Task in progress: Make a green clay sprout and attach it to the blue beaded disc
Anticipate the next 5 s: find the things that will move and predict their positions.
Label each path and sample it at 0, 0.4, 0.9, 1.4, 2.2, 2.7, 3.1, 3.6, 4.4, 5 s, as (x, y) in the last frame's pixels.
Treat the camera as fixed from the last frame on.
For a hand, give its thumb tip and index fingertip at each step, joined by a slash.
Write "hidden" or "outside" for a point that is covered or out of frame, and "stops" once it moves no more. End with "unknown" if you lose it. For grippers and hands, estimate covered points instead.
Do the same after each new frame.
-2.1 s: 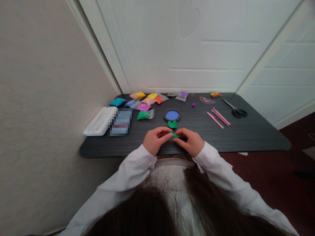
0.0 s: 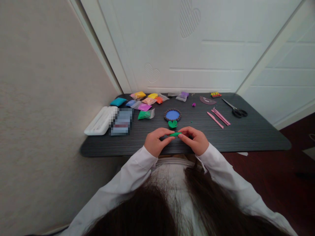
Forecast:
green clay stem: (175, 134) (174, 135) (173, 135) (172, 136) (171, 134) (168, 129) (168, 129) (161, 129) (162, 130) (169, 137)
green clay four-leaf piece: (172, 124) (172, 124) (172, 124) (172, 124) (172, 124) (172, 124) (172, 124) (172, 124) (170, 126) (182, 133)
left hand: (174, 138)/(175, 133) (174, 139)/(175, 134) (175, 138)/(176, 134) (174, 138)/(176, 135) (174, 137)/(175, 132) (170, 132)/(170, 128) (170, 132)/(170, 128) (165, 132)/(163, 127) (163, 131)/(159, 120) (171, 142)/(174, 133)
right hand: (180, 136)/(178, 134) (180, 136)/(178, 135) (179, 136)/(177, 134) (180, 135)/(177, 137) (181, 136)/(177, 134) (179, 141)/(173, 126) (177, 143)/(172, 127) (183, 129)/(181, 121) (173, 124)/(175, 124) (182, 132)/(182, 128)

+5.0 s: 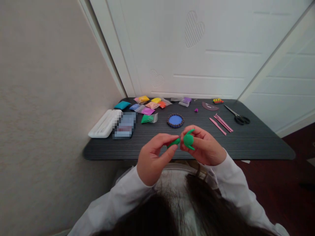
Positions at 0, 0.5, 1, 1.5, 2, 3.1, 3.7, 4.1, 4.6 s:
green clay stem: (174, 143) (175, 148) (174, 149) (179, 140) (165, 132) (169, 132) (183, 144) (186, 150) (184, 149)
green clay four-leaf piece: (188, 140) (189, 143) (186, 145) (198, 134) (189, 129) (187, 134) (207, 142) (206, 149) (200, 150)
left hand: (176, 149)/(179, 139) (176, 154)/(181, 143) (176, 155)/(181, 145) (181, 144)/(185, 138) (167, 130)/(167, 128) (168, 132)/(168, 128) (187, 150)/(189, 141) (191, 158)/(192, 147) (190, 156)/(192, 147)
right hand: (187, 139)/(187, 135) (188, 142)/(186, 138) (185, 144)/(186, 140) (195, 135)/(196, 135) (188, 128)/(188, 129) (185, 133)/(184, 132) (202, 142)/(199, 140) (202, 150)/(198, 146) (198, 149)/(196, 146)

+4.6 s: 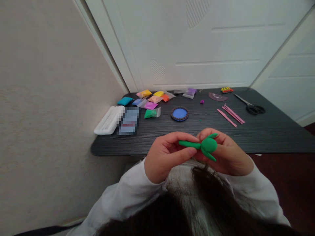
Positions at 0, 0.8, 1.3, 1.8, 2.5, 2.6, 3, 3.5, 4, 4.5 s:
green clay stem: (190, 144) (172, 129) (177, 129) (181, 137) (187, 138) (187, 138) (188, 139) (186, 137) stops
green clay four-leaf piece: (209, 146) (177, 121) (182, 123) (193, 130) (193, 132) (192, 132) (193, 133) (190, 132) (196, 129) (190, 132)
left hand: (196, 152)/(198, 142) (171, 127)/(176, 127) (175, 130)/(176, 128) (186, 141)/(185, 133) (187, 141)/(187, 135) (188, 141)/(188, 135) (187, 143)/(189, 136) (186, 142)/(187, 135) (185, 142)/(185, 135) (185, 142)/(185, 135)
right hand: (206, 145)/(203, 141) (201, 127)/(197, 125) (196, 134)/(195, 126) (196, 143)/(193, 136) (196, 145)/(193, 139) (196, 144)/(193, 139) (195, 144)/(193, 138) (194, 145)/(190, 137) (198, 138)/(197, 132) (193, 143)/(190, 136)

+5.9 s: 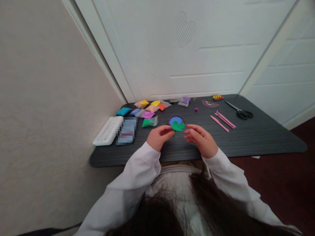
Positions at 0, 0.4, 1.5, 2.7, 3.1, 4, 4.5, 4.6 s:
green clay stem: (173, 130) (173, 113) (172, 116) (172, 117) (172, 116) (173, 115) (174, 112) (174, 113)
green clay four-leaf piece: (178, 127) (172, 106) (172, 111) (172, 111) (171, 111) (172, 109) stops
left hand: (175, 132)/(174, 128) (175, 113)/(173, 111) (175, 116)/(172, 113) (173, 116)/(171, 114) (173, 116)/(171, 113) (174, 115)/(172, 113) (173, 112)/(172, 110) (173, 112)/(172, 110)
right hand: (190, 132)/(187, 127) (193, 132)/(191, 130) (193, 133)/(190, 131) (193, 133)/(190, 132) (193, 134)/(190, 132) (191, 132)/(189, 131) (182, 99)/(180, 101) (180, 100)/(178, 102)

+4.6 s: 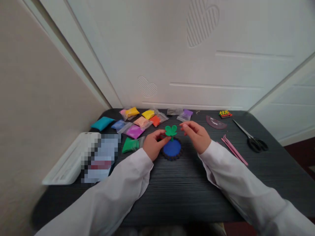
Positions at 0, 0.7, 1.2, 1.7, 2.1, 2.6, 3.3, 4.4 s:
green clay stem: (172, 138) hidden hidden (174, 178) (176, 184) (181, 190) (180, 196) (177, 193)
green clay four-leaf piece: (171, 131) (172, 134) (170, 129) (186, 175) (186, 183) (189, 192) (191, 197) (189, 193)
left hand: (171, 138)/(170, 133) (168, 139)/(170, 131) (170, 138)/(171, 132) (175, 183)/(178, 172) (176, 190)/(178, 183) (179, 194)/(184, 185) (182, 201)/(185, 190) (179, 198)/(182, 189)
right hand: (184, 126)/(180, 127) (174, 137)/(170, 132) (174, 135)/(172, 135) (196, 164)/(188, 156) (198, 183)/(193, 173) (190, 195)/(188, 179) (191, 204)/(188, 190) (190, 203)/(186, 187)

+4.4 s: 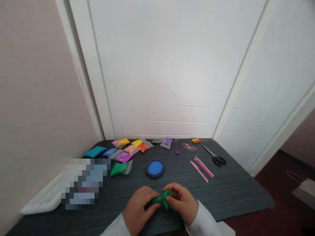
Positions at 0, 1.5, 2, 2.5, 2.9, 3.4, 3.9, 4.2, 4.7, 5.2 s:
green clay stem: (157, 199) (159, 202) (157, 202) (153, 195) (149, 183) (149, 186) (148, 188) (148, 195) (148, 200) (147, 200)
green clay four-leaf piece: (166, 198) (168, 200) (167, 201) (161, 189) (146, 174) (148, 179) (153, 180) (156, 189) (159, 197) (158, 198)
left hand: (159, 206)/(162, 198) (159, 206)/(163, 199) (160, 208)/(164, 200) (157, 202)/(156, 194) (149, 186)/(153, 180) (150, 189)/(156, 181) (149, 191)/(150, 183) (151, 197)/(154, 190) (153, 202)/(154, 196) (153, 202)/(153, 198)
right hand: (166, 200)/(164, 192) (167, 200)/(165, 192) (167, 203)/(165, 192) (171, 192)/(168, 186) (167, 192)/(164, 187) (151, 190)/(152, 185) (157, 190)/(160, 179) (161, 187)/(159, 181) (158, 196)/(159, 190) (160, 196)/(160, 191)

